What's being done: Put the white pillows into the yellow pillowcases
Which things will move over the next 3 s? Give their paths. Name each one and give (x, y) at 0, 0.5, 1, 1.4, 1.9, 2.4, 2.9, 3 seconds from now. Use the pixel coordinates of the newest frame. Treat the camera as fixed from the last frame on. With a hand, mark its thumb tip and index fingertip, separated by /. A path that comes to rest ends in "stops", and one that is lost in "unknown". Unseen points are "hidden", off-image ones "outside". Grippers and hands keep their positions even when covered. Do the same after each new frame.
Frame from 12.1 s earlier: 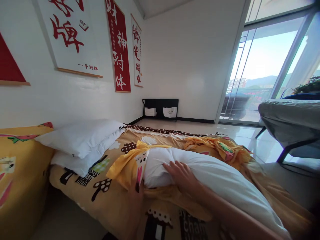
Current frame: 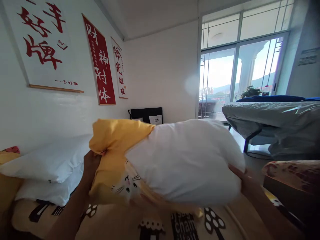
yellow cartoon pillowcase: hidden hidden (99, 178) (99, 177) (107, 169) (108, 174) (103, 179) (99, 179)
white pillow: (182, 162) (173, 178) (178, 180) (182, 184) (180, 180) (185, 183) (178, 181) (178, 180)
right hand: (223, 164)/(218, 162) (203, 160)/(205, 146) (151, 157)/(145, 155) (144, 162)/(143, 156) (151, 151)/(150, 148) (161, 149)/(159, 143) (160, 150)/(161, 150) (163, 144)/(162, 143)

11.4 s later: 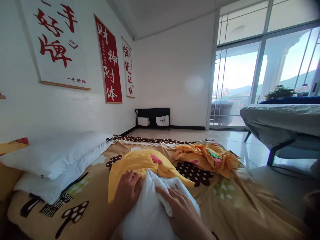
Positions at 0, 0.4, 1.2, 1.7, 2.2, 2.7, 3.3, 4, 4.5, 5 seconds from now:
white pillow: (154, 210) (151, 208) (150, 204) (145, 206) (149, 199) (152, 201) (159, 204) (169, 211) (167, 211) (177, 215)
left hand: (139, 179)/(142, 180) (132, 169)/(136, 165) (132, 184)/(136, 170) (133, 169)/(135, 171) (133, 174)/(133, 179) (128, 191)/(129, 185) (135, 188)/(140, 181) (142, 177)/(148, 171) (150, 196)/(150, 181) (146, 191)/(151, 186)
right hand: (173, 218)/(155, 190) (172, 220)/(153, 191) (169, 216)/(151, 191) (151, 195)/(140, 185) (150, 177)/(144, 172) (159, 179)/(154, 167) (157, 177)/(150, 172) (171, 192)/(165, 180) (181, 186)/(176, 176) (172, 239)/(166, 217)

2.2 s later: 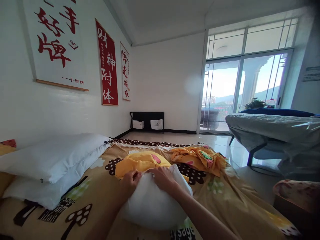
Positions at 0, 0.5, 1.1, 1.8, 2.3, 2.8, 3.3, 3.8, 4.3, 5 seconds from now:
yellow cartoon pillowcase: (142, 164) (142, 166) (144, 163) (151, 164) (152, 164) (147, 167) (138, 164) (145, 162) (151, 158) (147, 164)
white pillow: (156, 197) (159, 198) (165, 200) (174, 205) (174, 205) (185, 205) (174, 185) (179, 190) (185, 190) (189, 185)
left hand: (140, 174)/(139, 179) (137, 190)/(136, 185) (142, 187)/(146, 181) (148, 177)/(152, 171) (159, 192)/(157, 179) (152, 189)/(156, 185) (142, 189)/(145, 184) (137, 192)/(140, 181) (143, 179)/(146, 171) (148, 189)/(151, 189)
right hand: (156, 176)/(149, 173) (164, 178)/(159, 167) (162, 176)/(155, 172) (175, 188)/(168, 178) (183, 183)/(178, 175) (182, 226)/(176, 207) (146, 204)/(143, 185) (166, 200)/(162, 182) (176, 205)/(168, 189) (153, 191)/(148, 185)

